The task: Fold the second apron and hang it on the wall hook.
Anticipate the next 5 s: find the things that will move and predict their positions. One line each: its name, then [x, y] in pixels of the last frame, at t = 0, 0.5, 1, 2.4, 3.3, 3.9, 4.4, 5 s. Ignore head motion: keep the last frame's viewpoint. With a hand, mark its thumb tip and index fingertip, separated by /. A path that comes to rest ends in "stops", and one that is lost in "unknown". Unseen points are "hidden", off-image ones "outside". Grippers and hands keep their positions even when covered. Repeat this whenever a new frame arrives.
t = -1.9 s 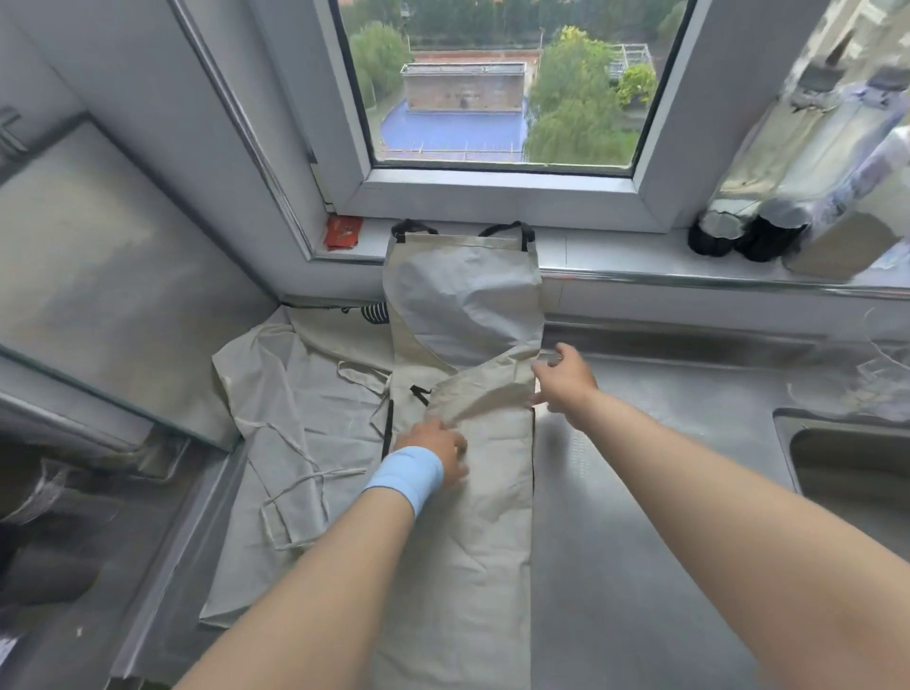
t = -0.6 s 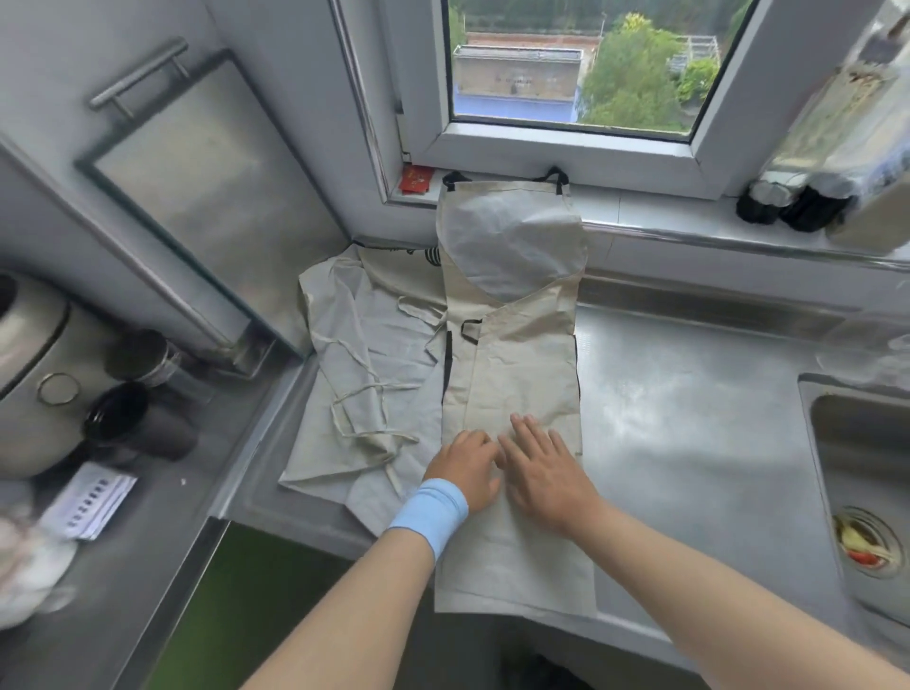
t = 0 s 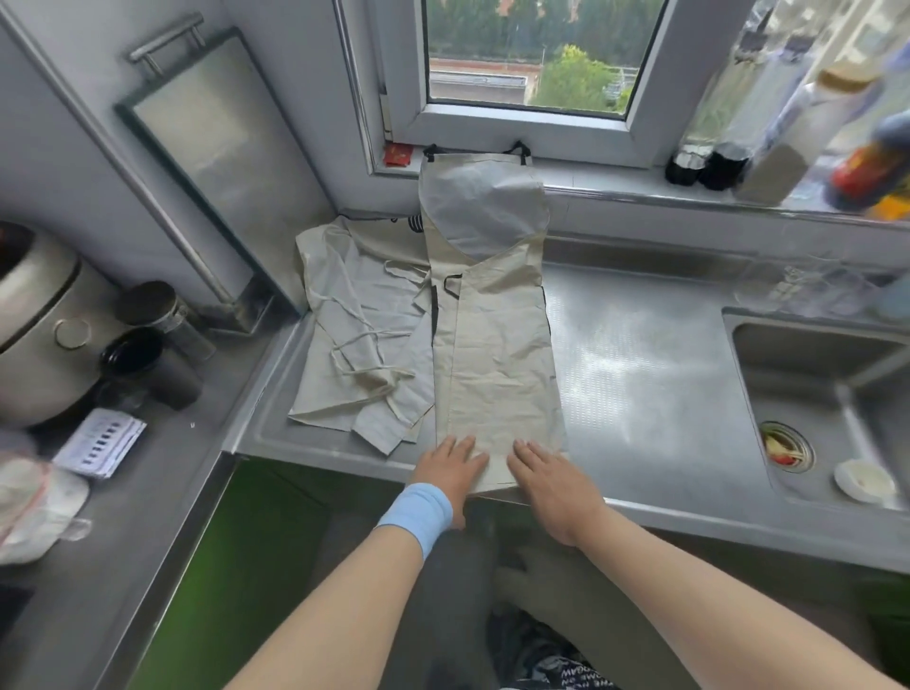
beige apron with black straps: [492, 327] [503, 361] [509, 334] [523, 356] [504, 337] [524, 384] [525, 366] [530, 359]
left hand: [456, 520]/[485, 449] [477, 443]/[465, 436] [482, 329]/[492, 301] [531, 278]/[527, 273] [525, 446]/[511, 421] [482, 393]/[472, 387] [487, 327]/[480, 332] [517, 333]/[513, 303]
right hand: [525, 486]/[508, 446] [562, 450]/[561, 448] [551, 324]/[548, 331] [568, 336]/[568, 331] [543, 429]/[545, 426] [575, 399]/[582, 390] [558, 334]/[572, 332] [544, 314]/[556, 300]

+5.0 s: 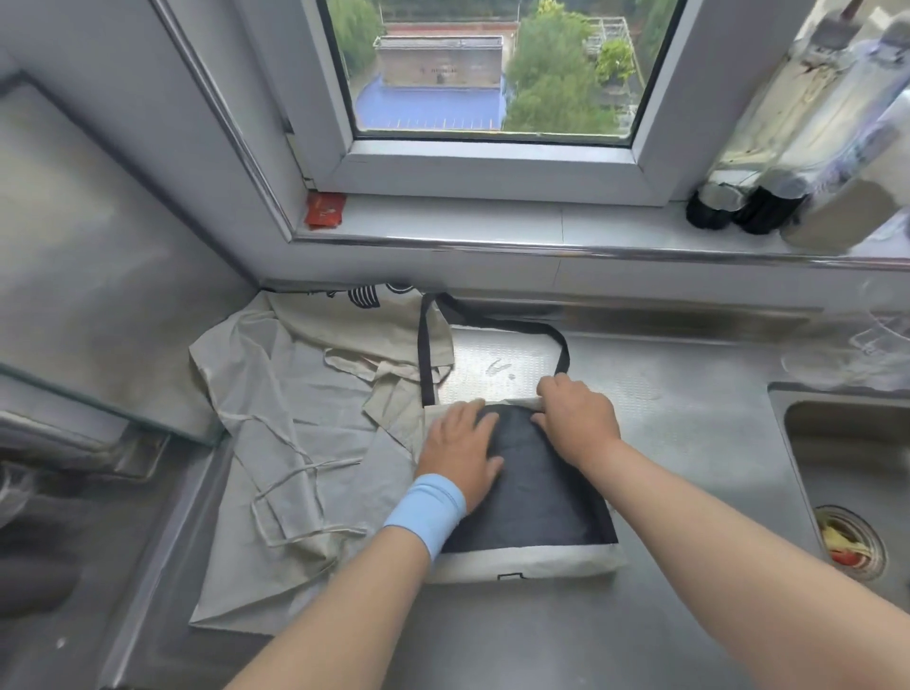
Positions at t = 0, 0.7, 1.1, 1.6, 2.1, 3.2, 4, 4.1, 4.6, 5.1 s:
beige apron with black straps: [520, 491] [503, 497] [503, 486] [513, 478] [517, 455] [505, 455] [508, 467] [509, 467] [511, 465] [500, 450]
left hand: [500, 459]/[493, 412] [468, 519]/[470, 467] [489, 590]/[473, 512] [458, 478]/[438, 488] [489, 461]/[507, 420] [463, 469]/[467, 474] [459, 474]/[448, 481] [457, 474]/[452, 469] [478, 497]/[476, 472] [456, 450]/[456, 449]
right hand: [535, 417]/[549, 396] [537, 534]/[524, 493] [569, 556]/[555, 535] [559, 458]/[560, 460] [548, 421]/[573, 429] [517, 488]/[517, 476] [539, 468]/[560, 462] [537, 464]/[555, 449] [540, 467]/[544, 466] [541, 446]/[554, 453]

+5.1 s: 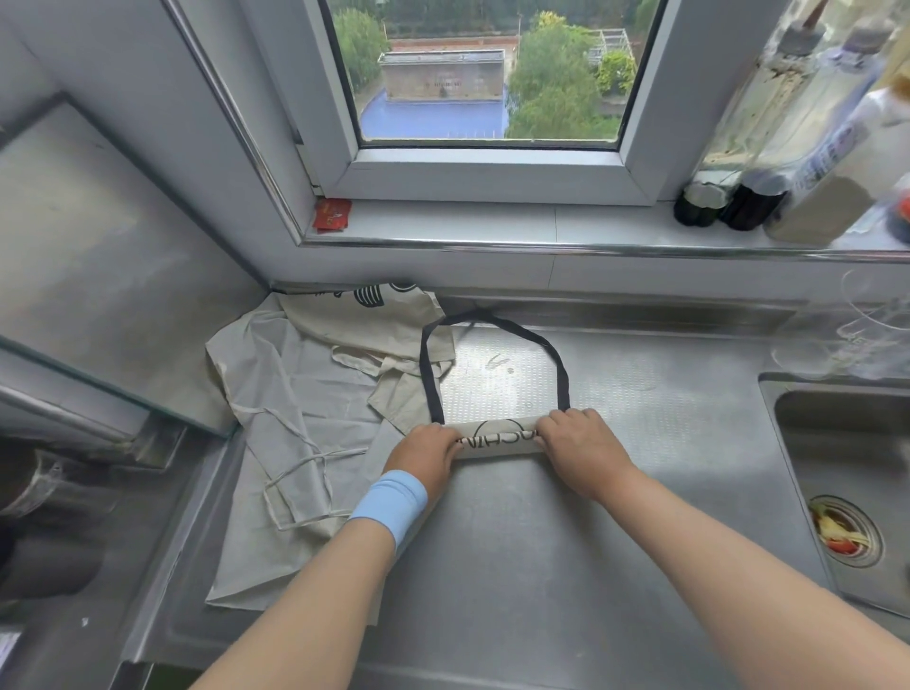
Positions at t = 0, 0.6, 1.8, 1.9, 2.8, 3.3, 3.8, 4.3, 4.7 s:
beige apron with black straps: [499, 438] [515, 428] [383, 477] [355, 489] outside outside outside outside outside
left hand: [457, 438]/[457, 438] [490, 444]/[507, 425] [393, 525]/[391, 506] [361, 554]/[364, 523] outside outside unknown
right hand: [538, 434]/[550, 441] [542, 413]/[558, 406] [457, 462]/[398, 415] [421, 477]/[364, 425] [112, 670]/[128, 649] outside outside outside outside

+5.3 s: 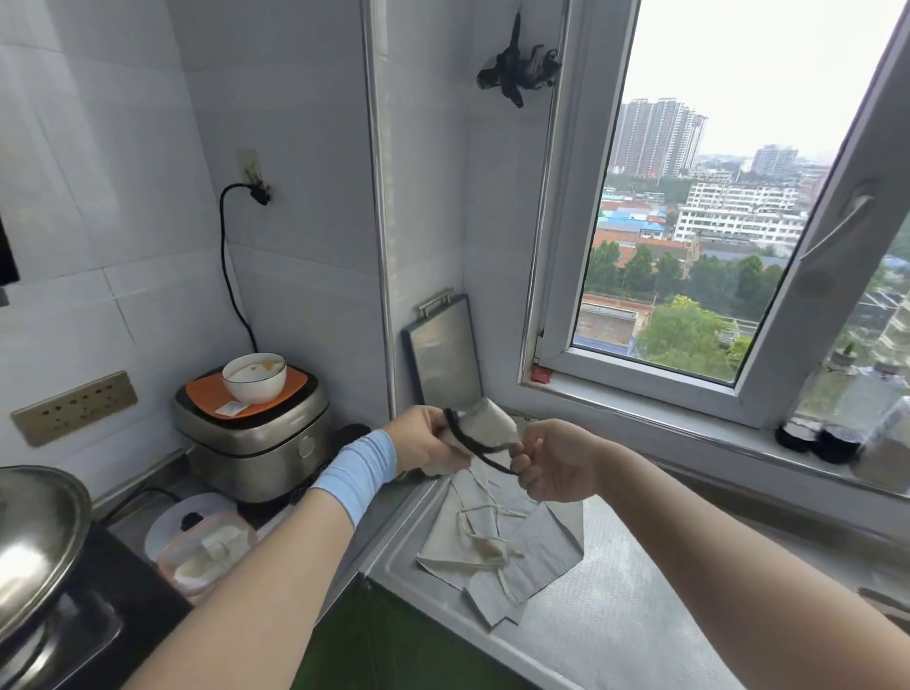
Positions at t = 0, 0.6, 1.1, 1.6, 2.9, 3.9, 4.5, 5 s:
beige apron with black straps: [473, 432] [534, 496] [571, 549] [584, 566] [571, 529] [540, 318] [516, 175] [510, 63]
left hand: [471, 466]/[475, 444] [515, 498]/[522, 488] [571, 543]/[571, 559] [578, 555]/[578, 559] [571, 521]/[574, 512] [535, 285]/[533, 293] [509, 138]/[508, 144] [507, 13]/[513, 11]
right hand: [524, 457]/[521, 453] [528, 479]/[549, 496] [572, 547]/[571, 554] [586, 570]/[586, 565] [564, 471]/[572, 491] [544, 275]/[540, 281] [526, 136]/[523, 144] [521, 6]/[516, 25]

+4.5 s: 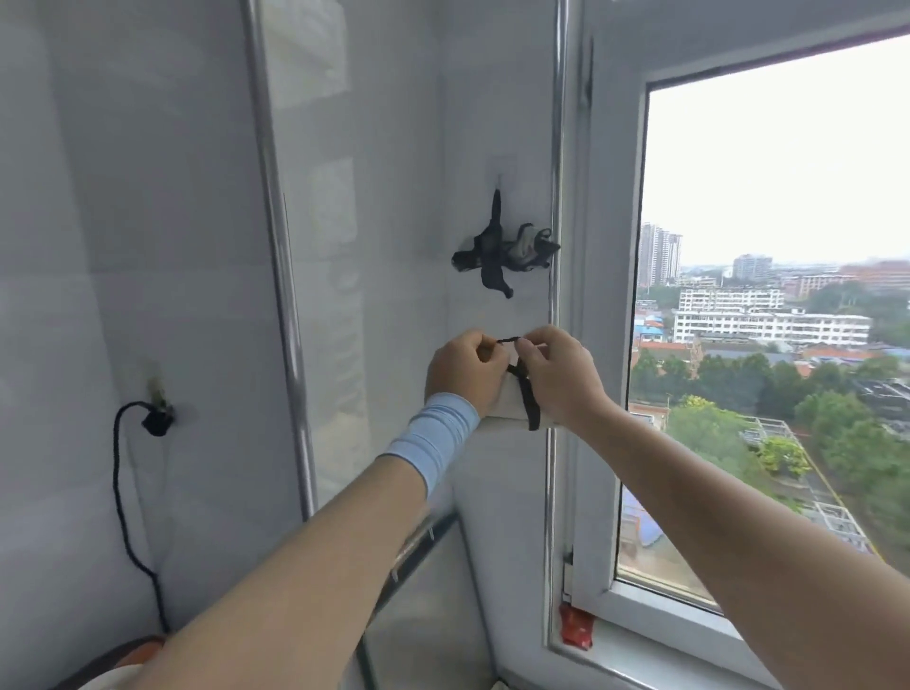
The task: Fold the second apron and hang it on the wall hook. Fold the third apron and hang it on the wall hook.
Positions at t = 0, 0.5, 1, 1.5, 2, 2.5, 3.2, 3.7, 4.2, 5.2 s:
beige apron with black straps: [512, 394] [492, 248] [503, 225] [497, 241] [489, 249] [490, 233] hidden hidden hidden hidden
left hand: [498, 347]/[497, 352] [481, 196]/[490, 192] [489, 187]/[496, 197] [488, 208]/[484, 222] [467, 240]/[474, 237] [464, 268]/[463, 252] outside outside outside outside
right hand: [523, 340]/[518, 348] [499, 186]/[495, 208] [507, 180]/[519, 189] [502, 209]/[503, 224] [510, 231]/[500, 246] [537, 252]/[526, 238] outside outside outside outside

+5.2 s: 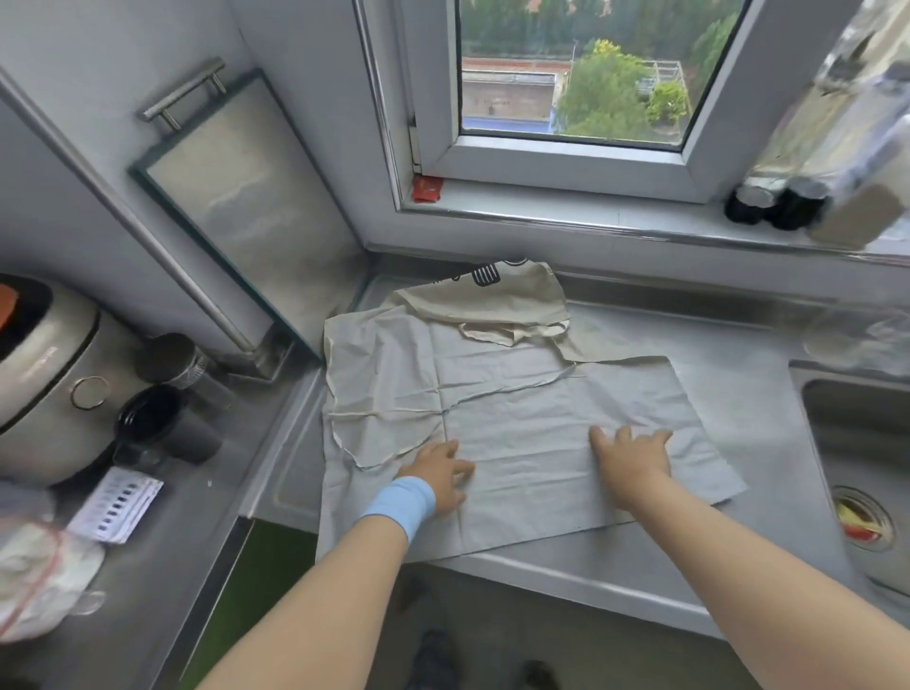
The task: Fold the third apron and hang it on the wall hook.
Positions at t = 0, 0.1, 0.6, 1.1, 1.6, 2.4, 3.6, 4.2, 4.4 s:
beige apron with cream ties: [498, 420] [498, 419] [496, 420] [520, 431] [577, 437] [553, 422] [511, 342] [499, 363] [503, 366]
left hand: [463, 490]/[471, 463] [446, 461]/[460, 456] [352, 510]/[302, 534] [387, 449]/[381, 410] [574, 506]/[586, 483] [497, 324]/[512, 302] [418, 223]/[425, 191] [430, 335]/[432, 345] [452, 293]/[465, 298]
right hand: [618, 466]/[601, 427] [594, 454]/[584, 433] [438, 501]/[425, 457] [447, 485]/[430, 486] [560, 444]/[562, 451] [570, 361]/[562, 354] [496, 198]/[507, 170] [438, 326]/[437, 325] [453, 298]/[460, 284]

